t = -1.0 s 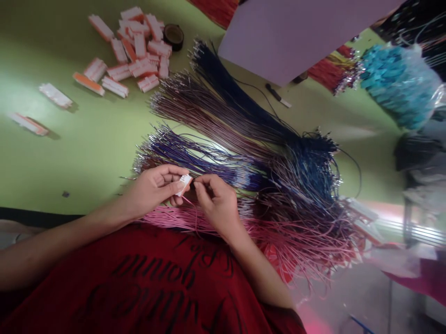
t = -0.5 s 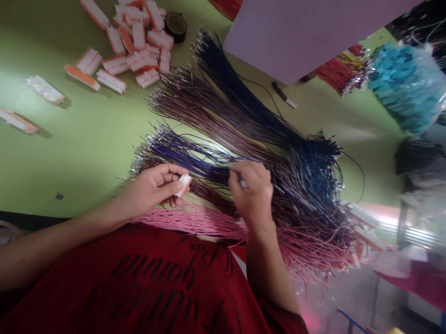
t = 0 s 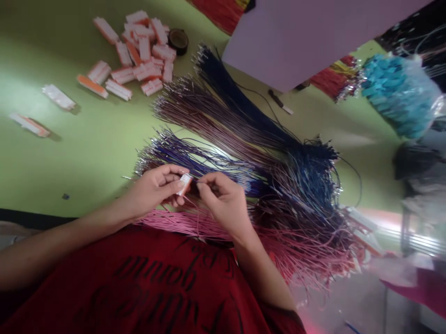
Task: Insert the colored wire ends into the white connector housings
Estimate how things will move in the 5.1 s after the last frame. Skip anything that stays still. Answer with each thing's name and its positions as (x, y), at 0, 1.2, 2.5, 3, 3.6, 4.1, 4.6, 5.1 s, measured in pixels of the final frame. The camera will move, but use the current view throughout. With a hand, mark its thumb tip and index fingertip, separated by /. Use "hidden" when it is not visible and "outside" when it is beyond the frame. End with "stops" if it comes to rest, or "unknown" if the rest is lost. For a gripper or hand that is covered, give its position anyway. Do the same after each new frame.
white and orange connector housing: (184, 184) (185, 182) (185, 167) stops
pink wire: (198, 215) (198, 213) (200, 202) (200, 218) (200, 218) (199, 212) (200, 201) (199, 199)
purple wire: (197, 179) (195, 178) (201, 176) (202, 171) (200, 174) (194, 172) (214, 170) hidden
left hand: (196, 185)/(188, 175) (194, 183)/(190, 174) (197, 165)/(186, 159) (194, 167)/(184, 159) (192, 169)/(185, 161) (194, 171)/(187, 163) (196, 167)/(187, 163) (195, 164)/(187, 163)
right hand: (194, 184)/(189, 190) (200, 180)/(192, 188) (210, 171)/(205, 178) (207, 174)/(200, 177) (204, 174)/(197, 180) (199, 173)/(192, 183) (228, 138)/(219, 143) (242, 127)/(236, 126)

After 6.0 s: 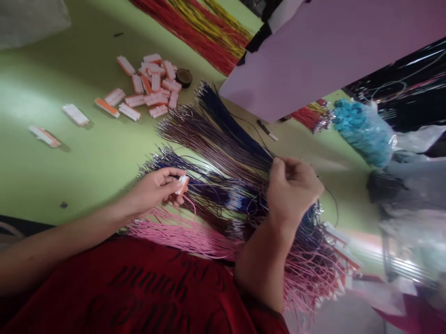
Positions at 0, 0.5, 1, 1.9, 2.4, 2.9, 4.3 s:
pink wire: (194, 212) (192, 229) (192, 231) (194, 215) (194, 211) (194, 211) (188, 199)
brown wire: (272, 158) (195, 187) (192, 188) hidden hidden hidden hidden
right hand: (267, 160)/(259, 160) (201, 188)/(194, 194) (196, 191)/(194, 200) (211, 162)/(205, 169) (255, 138)/(247, 135) (301, 131)/(292, 126) (195, 187)/(188, 193)

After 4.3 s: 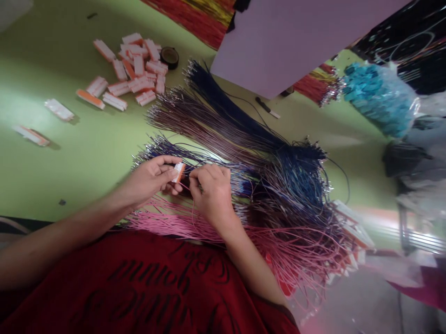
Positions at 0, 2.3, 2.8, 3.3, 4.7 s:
handful of white and orange connector housings: (105, 94) hidden hidden hidden (162, 201)
pink wire: hidden hidden hidden (247, 222) (180, 217)
left hand: (187, 173)/(180, 163) (139, 116)/(123, 92) unknown

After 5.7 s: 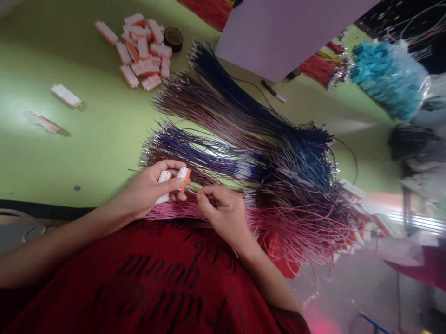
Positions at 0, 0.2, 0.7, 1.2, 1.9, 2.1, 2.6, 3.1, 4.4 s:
handful of white and orange connector housings: (174, 183) (173, 182) (173, 183) (173, 190) (191, 192) (184, 182) stops
pink wire: (194, 192) (194, 192) (191, 194) (188, 200) (197, 196) (199, 195) (206, 192) (200, 193) (228, 210)
left hand: (194, 181)/(182, 168) (195, 182)/(181, 169) (193, 183)/(180, 171) (194, 188)/(179, 176) (207, 197)/(198, 188) (204, 183)/(195, 173) (202, 175)/(194, 165) (201, 179)/(194, 169) (200, 179)/(192, 172)
right hand: (201, 193)/(193, 200) (200, 195)/(193, 201) (198, 195)/(188, 200) (194, 198)/(186, 206) (216, 215)/(206, 221) (198, 187)/(194, 195) (211, 174)/(206, 180) (201, 173)/(198, 179) (226, 158)/(221, 164)

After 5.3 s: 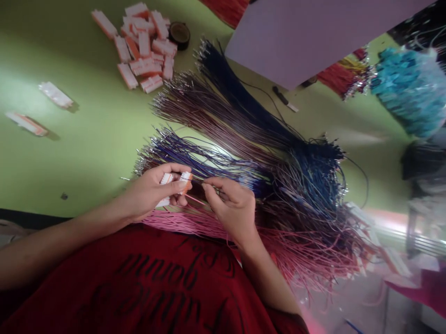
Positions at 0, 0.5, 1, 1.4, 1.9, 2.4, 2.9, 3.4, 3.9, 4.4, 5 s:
pink wire: (197, 199) (197, 200) (194, 200) (205, 202) (222, 206) (222, 207) (224, 211) (222, 211) (223, 212) (198, 193) (197, 194)
brown wire: hidden hidden hidden hidden hidden hidden (228, 140) (250, 139) (292, 129) (199, 178) (201, 177)
left hand: (195, 183)/(190, 173) (195, 186)/(190, 174) (196, 187)/(190, 175) (198, 192)/(191, 178) (199, 176)/(189, 167) (196, 177)/(188, 165) (197, 176)/(190, 159) (195, 176)/(189, 153) (193, 176)/(191, 158) (194, 177)/(191, 165) (196, 177)/(190, 166)
right hand: (207, 184)/(200, 188) (206, 185)/(198, 190) (202, 183)/(194, 189) (197, 184)/(190, 190) (235, 145)/(228, 146) (253, 142)/(248, 145) (234, 142)/(227, 146) (247, 137)/(249, 145) (286, 133)/(287, 143) (201, 178)/(195, 183) (207, 179)/(199, 186)

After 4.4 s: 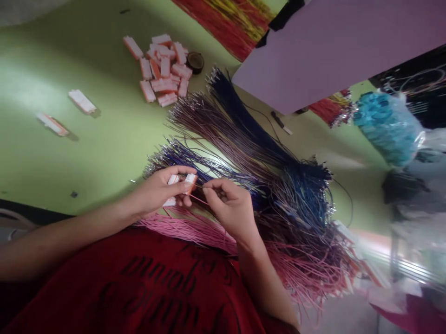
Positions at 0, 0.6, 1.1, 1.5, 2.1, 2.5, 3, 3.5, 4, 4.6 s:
pink wire: (200, 200) (200, 202) (198, 201) (196, 201) (199, 204) (222, 217) (221, 210) (222, 212) (199, 196) (196, 197)
dark blue wire: hidden hidden hidden hidden hidden hidden (272, 138) (288, 86) (202, 183) (198, 184)
right hand: (204, 187)/(198, 191) (209, 188)/(201, 195) (206, 188)/(199, 198) (202, 189)/(196, 193) (197, 186)/(197, 192) (217, 166)/(212, 175) (268, 140)/(261, 135) (286, 139)/(279, 138) (207, 183)/(200, 188) (202, 183)/(199, 193)

